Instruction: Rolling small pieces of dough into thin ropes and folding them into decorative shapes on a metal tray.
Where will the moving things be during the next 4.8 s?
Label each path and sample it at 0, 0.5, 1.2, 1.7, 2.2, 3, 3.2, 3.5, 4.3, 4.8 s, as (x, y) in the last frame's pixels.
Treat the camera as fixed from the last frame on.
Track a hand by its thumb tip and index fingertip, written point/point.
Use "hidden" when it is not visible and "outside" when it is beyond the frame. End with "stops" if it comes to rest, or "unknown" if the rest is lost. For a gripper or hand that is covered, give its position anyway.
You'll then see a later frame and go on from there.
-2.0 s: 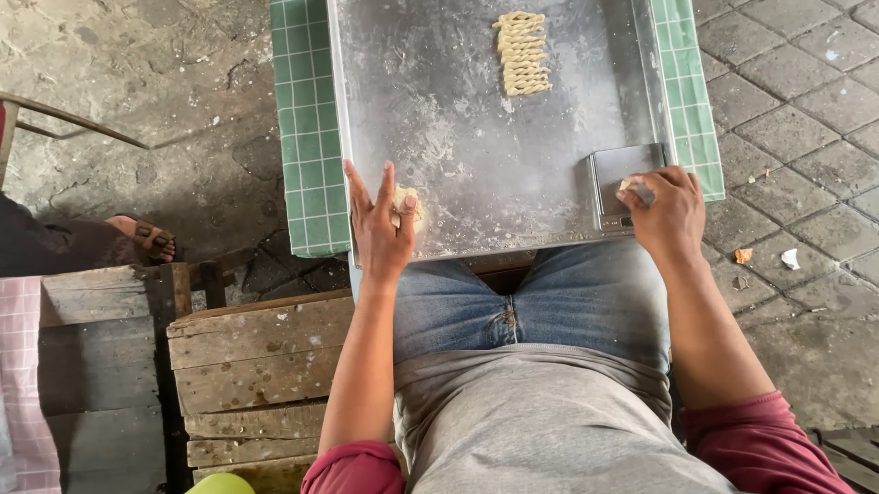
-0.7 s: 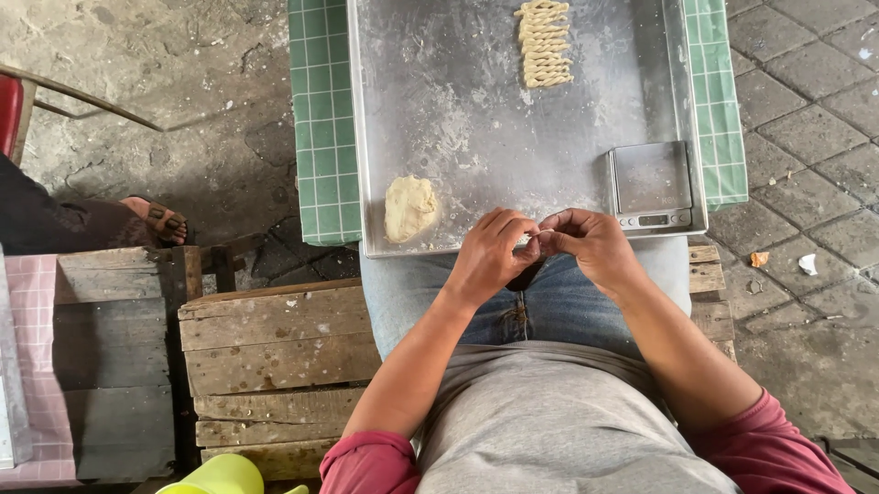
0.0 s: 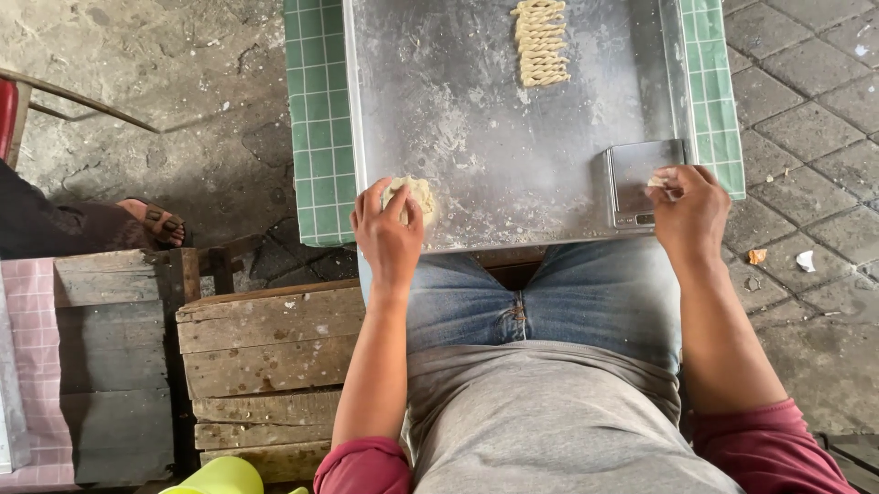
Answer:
small piece of dough: (657, 182) (644, 190) (587, 179) (539, 183) hidden hidden hidden hidden hidden hidden
left hand: (407, 198)/(409, 185) (406, 199)/(393, 177) (411, 196)/(405, 181) (412, 195)/(390, 172) (491, 177)/(503, 105) (433, 176)/(509, 114) (434, 208)/(481, 118) (451, 234)/(456, 106) (441, 233)/(433, 101) (450, 162)/(472, 114)
right hand: (650, 192)/(657, 178) (647, 190)/(664, 173) (581, 185)/(588, 174) (537, 185)/(537, 180) (526, 253)/(500, 169) (473, 378)/(466, 232) (563, 295)/(555, 118) (561, 354)/(539, 183) (564, 358)/(524, 186) (528, 265)/(500, 137)

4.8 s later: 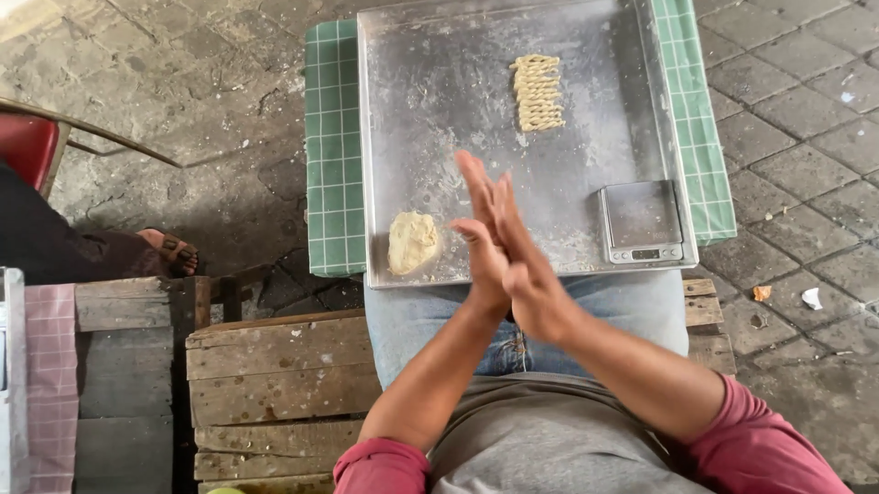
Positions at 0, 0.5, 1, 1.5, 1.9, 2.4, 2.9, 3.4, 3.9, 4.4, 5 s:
small piece of dough: hidden (478, 224) (508, 211) hidden hidden hidden hidden hidden hidden (470, 185) (472, 197)
left hand: (451, 197)/(473, 155) (407, 203)/(462, 165) (360, 128)/(351, 123) (373, 121)/(359, 131) (370, 123)/(364, 136) stops
right hand: (519, 290)/(495, 177) (485, 235)/(481, 216) (521, 209)/(505, 187) (453, 208)/(460, 162) (409, 139)/(423, 92) (444, 226)/(456, 169) (429, 208)/(437, 155) (420, 184)/(428, 130) (410, 148)/(413, 103) (449, 209)/(454, 152) (455, 240)/(462, 172)

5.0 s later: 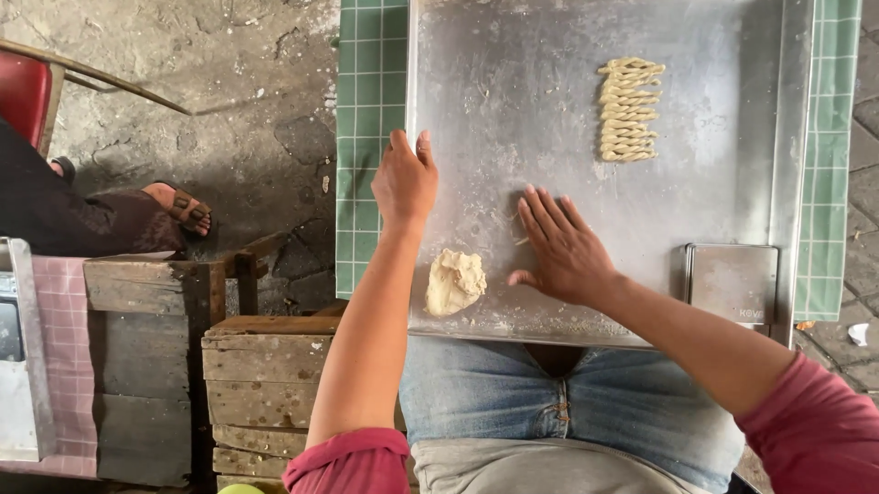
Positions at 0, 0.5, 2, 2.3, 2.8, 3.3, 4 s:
small piece of dough: (529, 239) (530, 232) (539, 175) (542, 192) (547, 210) (557, 222) (569, 256)
left hand: (424, 136)/(411, 149) (425, 137)/(411, 149) (540, 220)/(527, 176) (537, 253)/(530, 212) (540, 265)/(537, 219) (544, 287)/(541, 241) (566, 308)/(556, 260)
right hand: (503, 287)/(519, 206) (497, 268)/(522, 186) (550, 214)/(547, 166) (559, 232)/(565, 188) (562, 259)/(555, 215) (573, 273)/(574, 231) (577, 289)/(577, 245)

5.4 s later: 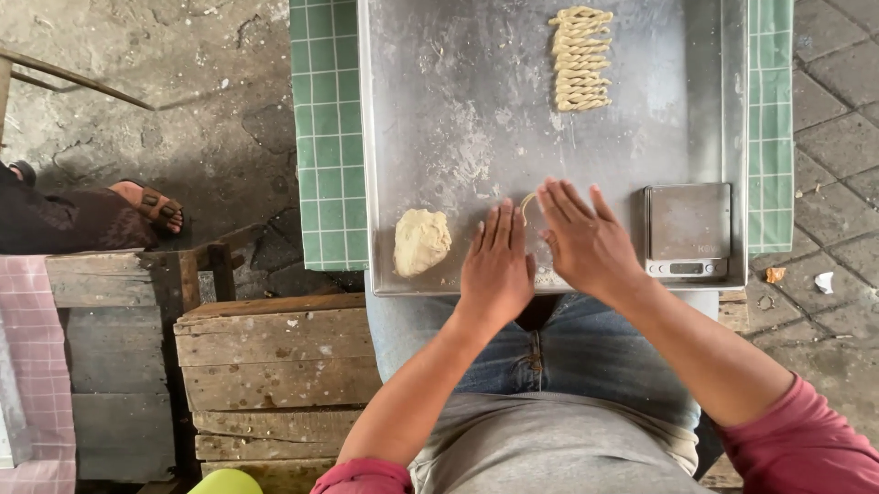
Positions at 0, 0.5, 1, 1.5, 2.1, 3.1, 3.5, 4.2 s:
small piece of dough: (526, 202) (529, 217) (538, 220) (542, 213) (546, 205) hidden hidden (548, 194)
left hand: (529, 257)/(517, 213) (514, 248)/(509, 238) (505, 221)/(501, 216) (549, 260)/(537, 212) (537, 244)/(532, 198) (542, 244)/(542, 201) (535, 241)/(538, 197) (521, 217)/(514, 178)
right hand: (537, 230)/(541, 191) (541, 201)/(553, 200) (572, 218)/(578, 214) (549, 252)/(545, 207) (549, 241)/(558, 193) (551, 238)/(555, 193) (552, 240)/(559, 194) (608, 203)/(617, 165)

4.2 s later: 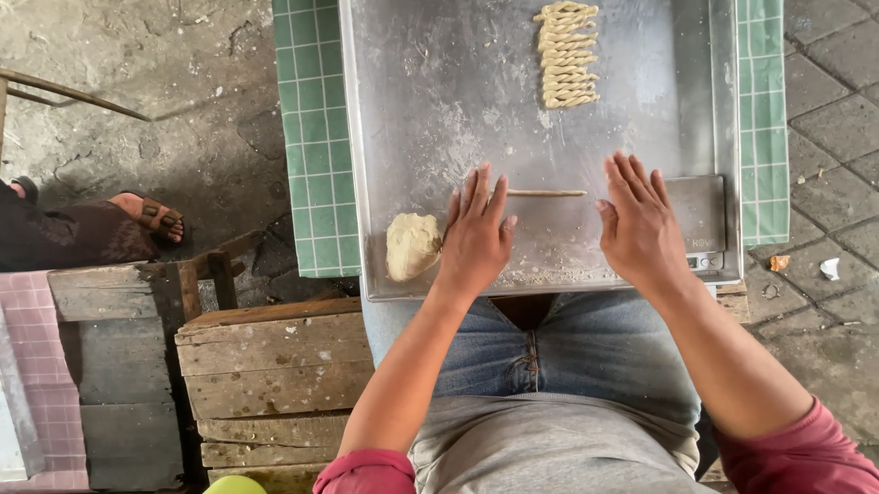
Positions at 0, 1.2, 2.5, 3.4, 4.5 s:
small piece of dough: (538, 193) (535, 190) (535, 191) (535, 209) (539, 218)
left hand: (512, 218)/(504, 179) (522, 222)/(507, 182) (494, 192)/(489, 191) (522, 231)/(521, 237) (531, 205)/(533, 210)
right hand: (599, 201)/(606, 162) (552, 225)/(565, 182) (578, 205)/(582, 205) (537, 235)/(532, 232) (544, 236)/(544, 226)

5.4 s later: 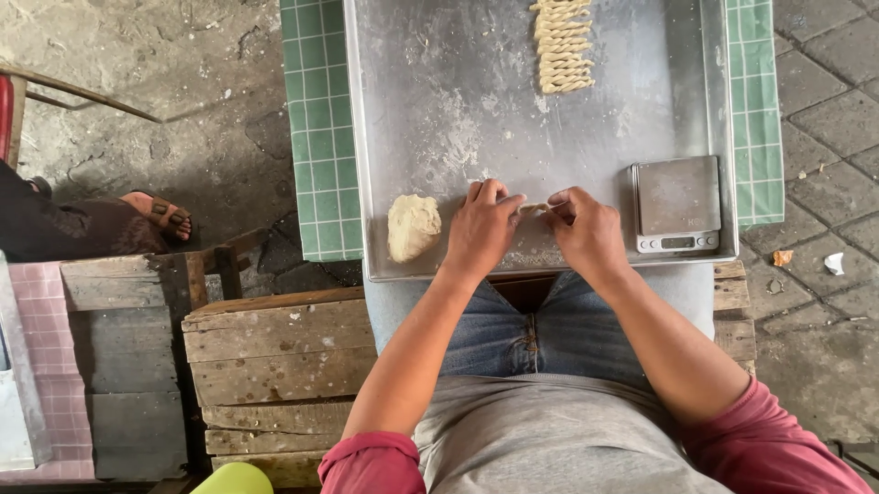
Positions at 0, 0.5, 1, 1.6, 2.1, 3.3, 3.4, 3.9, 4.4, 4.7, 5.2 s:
small piece of dough: (534, 207) (534, 210) (537, 214) (534, 222) (532, 225) (533, 204) (533, 205) (534, 205) (534, 205) (538, 191) (572, 90)
left hand: (517, 218)/(518, 208) (515, 223)/(518, 219) (518, 220)/(513, 212) (514, 234)/(516, 230) (511, 234)/(512, 230) (515, 210)/(513, 211) (514, 213)/(515, 208) (516, 211)/(517, 206) (515, 217)/(516, 210) (519, 197)/(522, 194) (553, 94)/(554, 92)
right hand: (544, 216)/(551, 205) (551, 207)/(555, 212) (566, 199)/(569, 203) (552, 216)/(551, 214) (545, 223)/(545, 223) (549, 210)/(555, 210) (553, 212)/(555, 211) (554, 205)/(552, 208) (551, 194)/(553, 196) (553, 185)/(560, 186) (603, 88)/(593, 93)

